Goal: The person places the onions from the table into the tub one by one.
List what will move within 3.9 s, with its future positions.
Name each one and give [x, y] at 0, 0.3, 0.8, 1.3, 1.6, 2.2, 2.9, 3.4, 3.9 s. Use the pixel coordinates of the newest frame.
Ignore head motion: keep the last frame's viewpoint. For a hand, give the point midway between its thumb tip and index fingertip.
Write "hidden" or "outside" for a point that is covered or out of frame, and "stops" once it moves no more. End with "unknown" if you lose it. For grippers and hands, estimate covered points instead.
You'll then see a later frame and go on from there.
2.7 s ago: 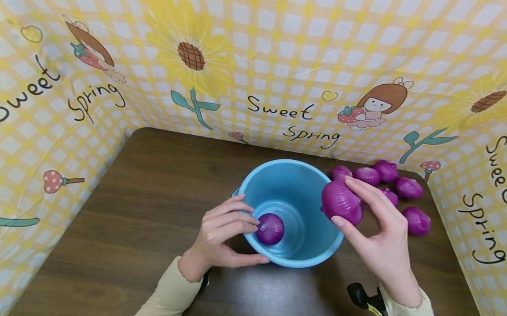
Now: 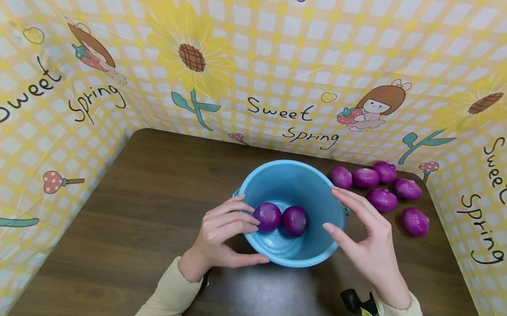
right hand: [318, 205] [325, 202] [339, 196] [354, 192] [361, 191] [372, 191] [383, 190] [389, 188] [408, 187]

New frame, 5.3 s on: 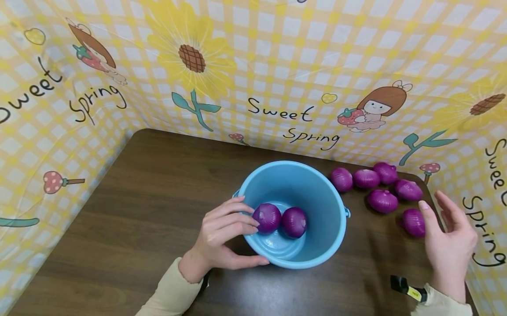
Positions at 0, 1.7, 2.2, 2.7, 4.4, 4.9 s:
right hand: [419, 196] [414, 213] stops

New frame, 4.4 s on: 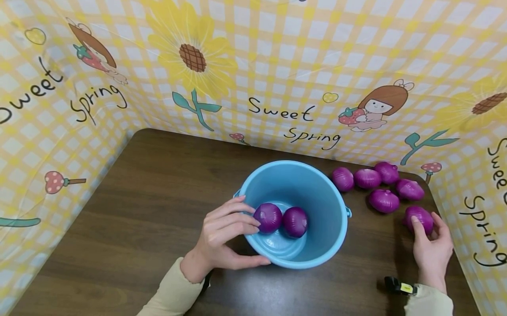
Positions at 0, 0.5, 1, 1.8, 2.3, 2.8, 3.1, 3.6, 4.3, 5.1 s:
purple onion: [419, 220] [417, 219] [414, 216] [411, 213] [411, 210] [412, 206] [410, 205] [403, 202] [398, 199] [396, 197]
right hand: [415, 213] [413, 212] [409, 210] [405, 207] [407, 204] [405, 201] [404, 199] [397, 196] [392, 194] [390, 192]

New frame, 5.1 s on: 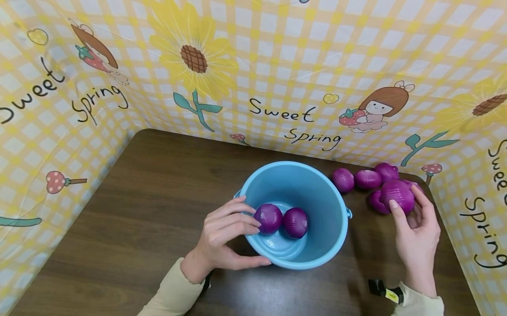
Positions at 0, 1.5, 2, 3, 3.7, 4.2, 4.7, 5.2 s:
purple onion: [397, 197] [383, 194] [382, 193] [382, 191] [381, 191] [377, 191] stops
right hand: [391, 192] [378, 191] [376, 191] [377, 192] [376, 192] [373, 192] stops

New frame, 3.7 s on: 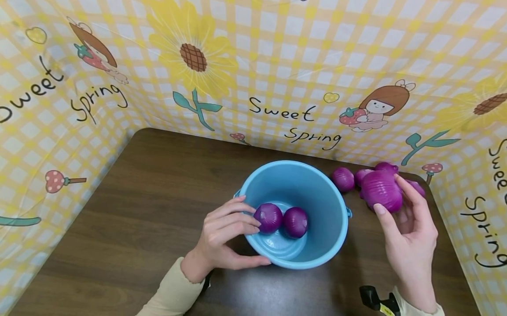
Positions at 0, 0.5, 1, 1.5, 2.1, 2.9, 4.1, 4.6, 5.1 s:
purple onion: [381, 190] [377, 191] [377, 191] [376, 193] [372, 193] [360, 194] [339, 205] [330, 211] [290, 243]
right hand: [376, 191] [373, 191] [372, 192] [372, 193] [367, 194] [355, 193] [331, 203] [323, 211] [322, 214]

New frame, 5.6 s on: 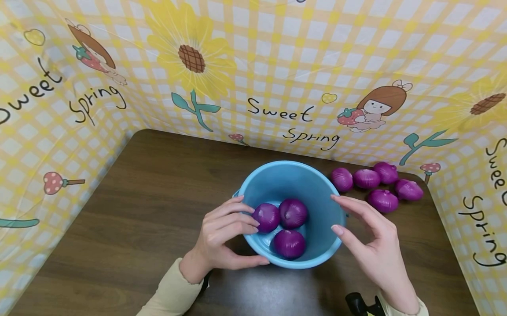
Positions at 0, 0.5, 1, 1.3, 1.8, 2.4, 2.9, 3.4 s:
right hand: [325, 211] [331, 206] [345, 200] [358, 195] [375, 190] [394, 186] [399, 183] [399, 183]

